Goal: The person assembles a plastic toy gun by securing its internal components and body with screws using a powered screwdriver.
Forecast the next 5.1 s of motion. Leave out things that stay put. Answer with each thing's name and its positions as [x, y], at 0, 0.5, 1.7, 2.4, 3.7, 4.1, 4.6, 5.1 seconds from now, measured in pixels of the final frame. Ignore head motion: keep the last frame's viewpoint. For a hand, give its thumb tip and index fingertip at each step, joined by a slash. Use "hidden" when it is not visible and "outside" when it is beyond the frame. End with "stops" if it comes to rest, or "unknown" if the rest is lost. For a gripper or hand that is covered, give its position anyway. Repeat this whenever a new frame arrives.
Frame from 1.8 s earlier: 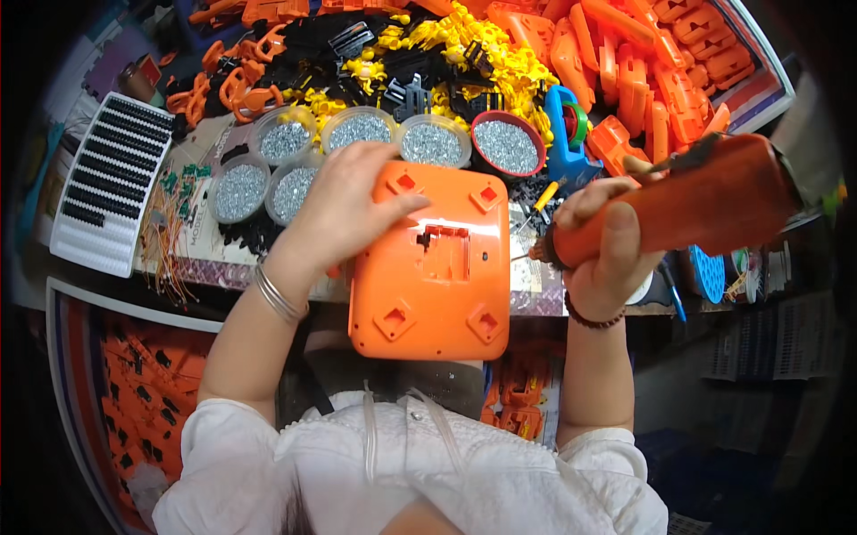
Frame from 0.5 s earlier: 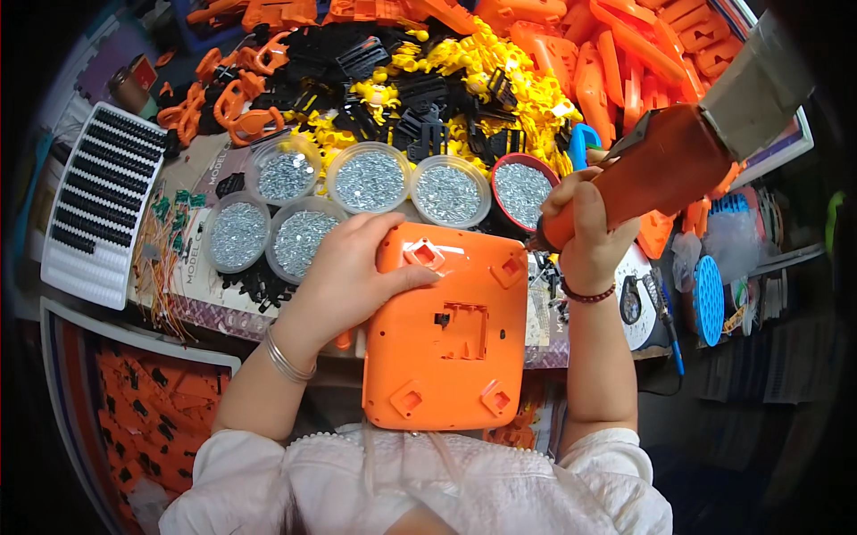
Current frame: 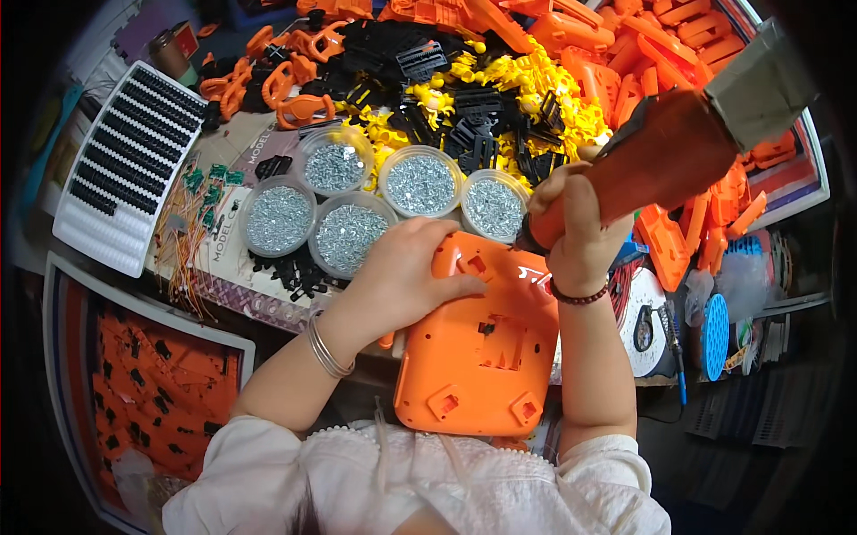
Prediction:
orange powered screwdriver: [643, 163] [663, 153] [570, 290] outside [575, 515] [716, 306] [668, 107] [668, 107]
assembled orange toy gun body: [479, 337] [477, 338] [468, 354] [487, 325] [481, 332] [482, 347] [555, 357] [559, 447]
left hand: [479, 288]/[452, 230] [468, 281]/[447, 225] [474, 266]/[450, 225] [493, 275]/[455, 228] [483, 277]/[446, 229] [442, 407]/[461, 377] [533, 461]/[581, 457] [523, 495]/[586, 437]
right hand: [561, 178]/[574, 151] [546, 155]/[563, 116] [445, 325]/[478, 241] [439, 516]/[453, 457] [527, 516]/[572, 438] [678, 347]/[678, 257] [595, 400]/[569, 362] [557, 475]/[524, 467]

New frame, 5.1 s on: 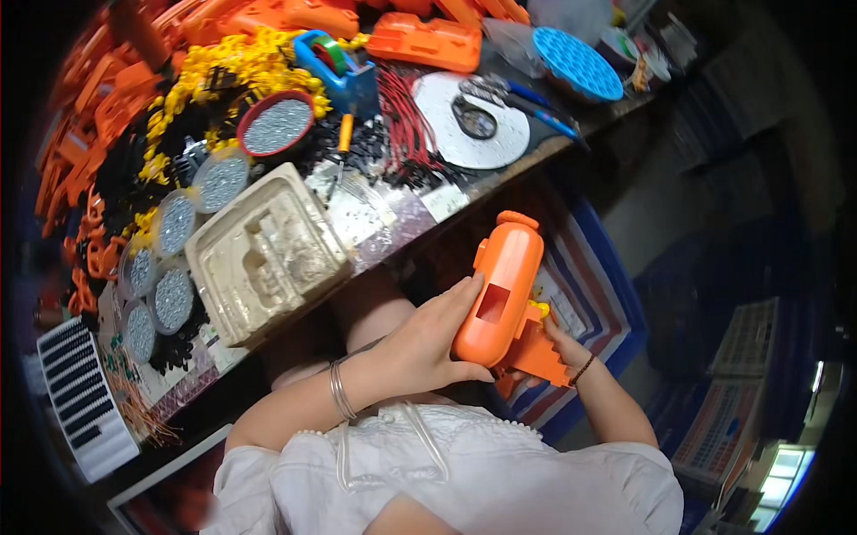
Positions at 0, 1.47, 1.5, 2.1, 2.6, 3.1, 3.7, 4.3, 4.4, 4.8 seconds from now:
assembled orange toy gun body: [502, 294] [508, 336] [513, 330] hidden hidden hidden hidden hidden hidden hidden
open orange toy gun shell: hidden hidden hidden [72, 130] [108, 111] [81, 141] [107, 232] [150, 254] [144, 267] [108, 329]
small yellow plastic part: hidden hidden hidden hidden hidden hidden [233, 271] [223, 309] [223, 309] hidden
left hand: [483, 377]/[480, 269] [418, 251]/[430, 220] [423, 253]/[433, 225] [211, 180]/[215, 178] [146, 75]/[145, 89] [96, 189]/[94, 179] [145, 304]/[140, 278] [191, 344]/[183, 309] [191, 351]/[176, 314] [103, 320]/[94, 310]
right hand: [548, 317]/[513, 334] [521, 300]/[518, 301] [526, 289]/[524, 287] [208, 130]/[226, 20] [227, 96]/[221, 84] [227, 118]/[215, 99] [316, 296]/[282, 271] [262, 227]/[258, 184] [237, 218]/[236, 179] [171, 173]/[168, 162]

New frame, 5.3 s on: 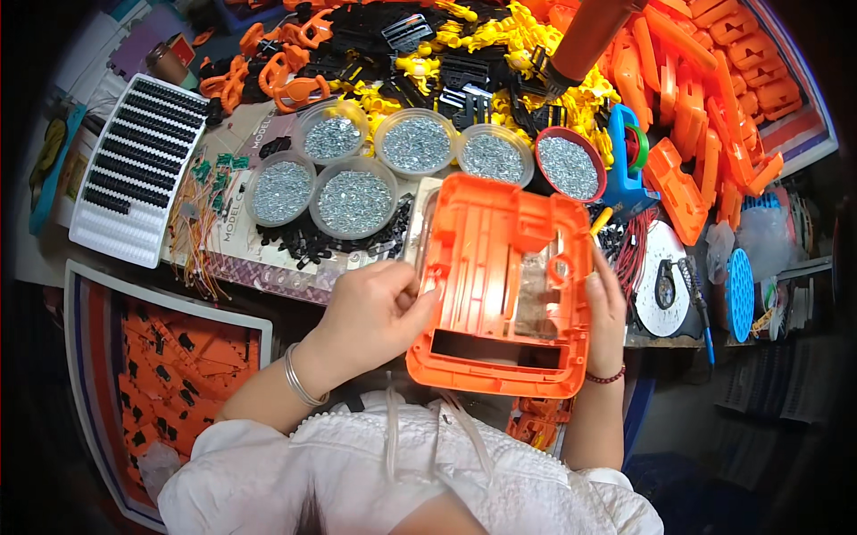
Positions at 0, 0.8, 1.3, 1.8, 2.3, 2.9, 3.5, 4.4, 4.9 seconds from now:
open orange toy gun shell: [503, 288] [480, 293] stops
black ribbed plastic plate: hidden hidden [498, 214] [477, 286] [481, 276] [465, 274] [463, 273] [451, 276] [451, 276]
orange handle with black barrel: [301, 92] [301, 92] [301, 92] [301, 92] [301, 92] [309, 92] [401, 194] [393, 250] [380, 242]
left hand: [426, 292]/[407, 293] [419, 88]/[396, 72] [500, 230]/[485, 186] [454, 316]/[483, 259] [465, 312]/[483, 277] [309, 94]/[306, 77] [370, 174]/[392, 163] [408, 296]/[414, 204] [434, 149]/[429, 145]
right hand: [591, 273]/[594, 237] [523, 242]/[523, 229] [502, 245]/[498, 219] [496, 296]/[496, 277] [508, 310]/[504, 294] [476, 305]/[475, 269] [465, 298]/[475, 237] [440, 289]/[449, 242] [594, 56]/[624, 40]

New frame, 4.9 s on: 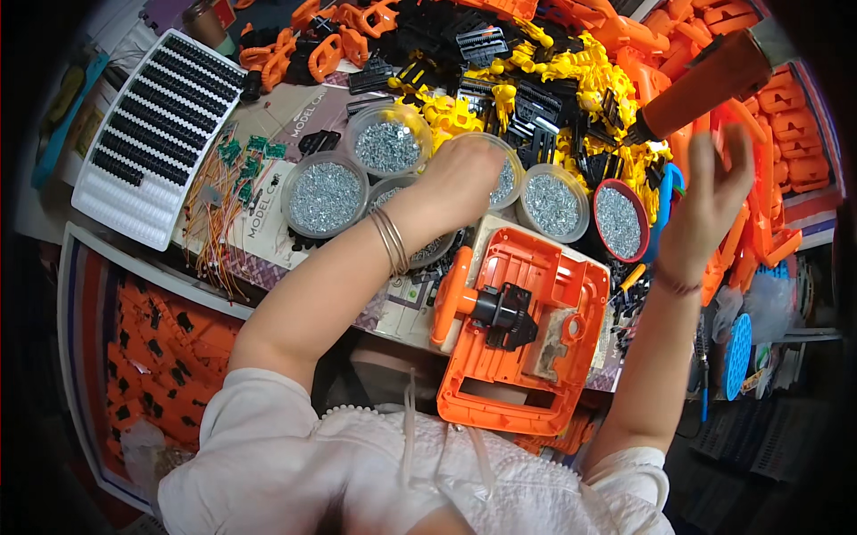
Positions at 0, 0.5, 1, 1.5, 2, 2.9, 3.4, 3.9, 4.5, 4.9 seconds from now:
orange powered screwdriver: [699, 87] [707, 275] [697, 362] [664, 284] [683, 288] [693, 297] [683, 280] [694, 313] [664, 260] [692, 284]
left hand: [492, 178]/[486, 172] [499, 206]/[484, 199] [484, 345]/[479, 311] [503, 276]/[498, 224] [462, 305]/[480, 247] [478, 296]/[473, 284] [489, 331]/[501, 264] [483, 330]/[484, 297] [496, 160]/[490, 157] [479, 293]/[484, 273]
right hand: [686, 136]/[711, 122] [740, 314]/[685, 172] [731, 428]/[709, 215] [652, 351]/[619, 197] [690, 347]/[657, 170] [747, 381]/[704, 150] [712, 353]/[649, 167] [741, 378]/[686, 172] [657, 319]/[606, 172] [704, 341]/[666, 160]

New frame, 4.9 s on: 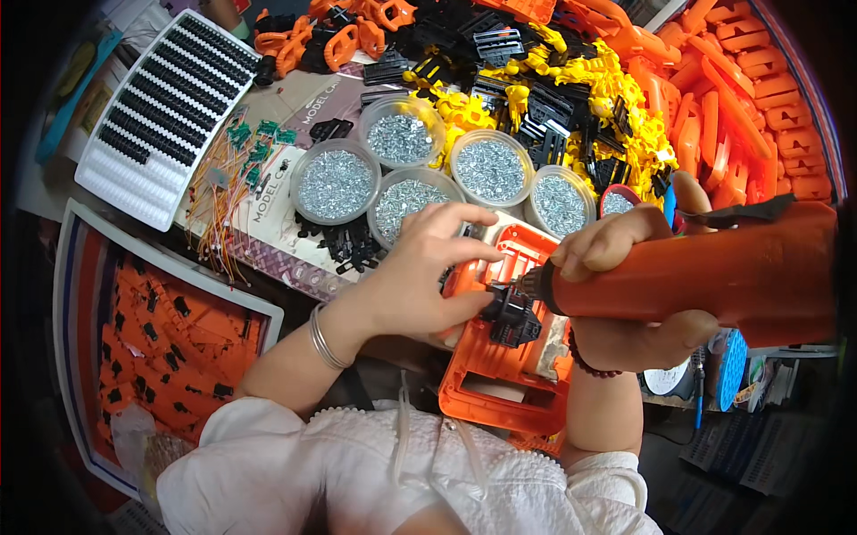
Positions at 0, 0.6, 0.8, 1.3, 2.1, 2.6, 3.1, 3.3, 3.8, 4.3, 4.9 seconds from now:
orange powered screwdriver: [696, 274] [682, 255] [695, 278] [685, 262] [709, 330] [710, 359] [692, 351] [670, 323] [704, 363] [712, 365] [690, 352]
left hand: [484, 285]/[490, 267] [500, 331]/[520, 241] [498, 317]/[510, 264] [504, 334]/[515, 241] [496, 177]/[491, 171] [493, 278]/[486, 269] [476, 300]/[474, 291] [428, 228]/[427, 227] [446, 245]/[449, 241] [478, 311]/[474, 300] [415, 130]/[412, 122]
right hand: [708, 330]/[672, 162] [688, 311]/[639, 158] [717, 334]/[673, 164] [695, 318]/[642, 170] [713, 397]/[694, 211] [724, 417]/[718, 230] [709, 418]/[691, 221] [661, 392]/[636, 229] [725, 439]/[726, 217] [734, 453]/[743, 213] [673, 401]/[673, 279]

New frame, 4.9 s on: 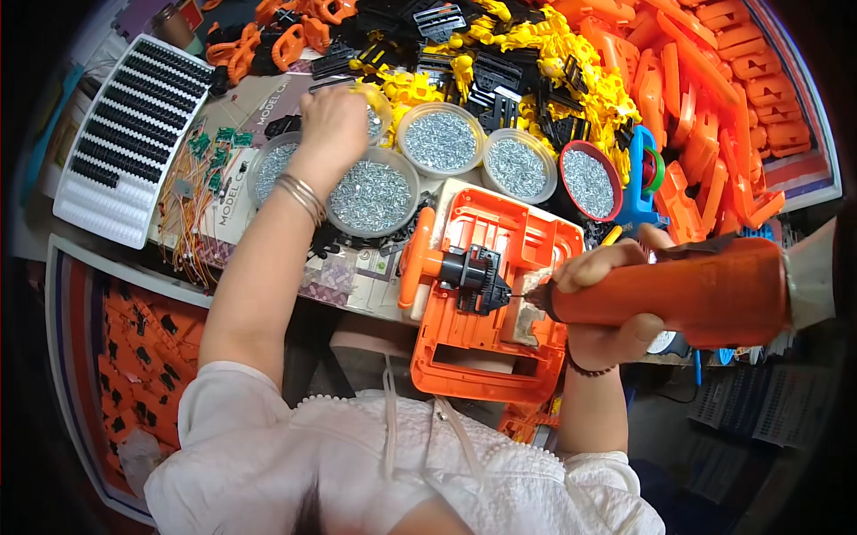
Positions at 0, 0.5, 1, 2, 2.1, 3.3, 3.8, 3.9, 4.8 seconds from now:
orange powered screwdriver: [669, 292] [666, 288] [688, 340] [674, 283] [673, 279] [683, 156] [681, 90] stops
orange handle with black barrel: [424, 259] [424, 259] [424, 259] [432, 244] [435, 243] [428, 256] stops
tiny black piece: hidden hidden hidden hidden hidden hidden [295, 118] [521, 295] [550, 282]
left hand: [372, 114]/[368, 106] [371, 124]/[367, 122] [475, 313]/[465, 302] [468, 317]/[474, 270] [468, 317]/[475, 270] [128, 174]/[129, 174] [261, 138]/[266, 130] [507, 296]/[514, 281] [518, 327]/[542, 314]
right hand: [661, 352]/[645, 222] [648, 334]/[638, 210] [702, 421]/[688, 210] [652, 320]/[632, 197] [646, 317]/[626, 198] [700, 147]/[680, 116] [554, 270]/[607, 234] [520, 307]/[536, 288] [584, 268]/[584, 263]

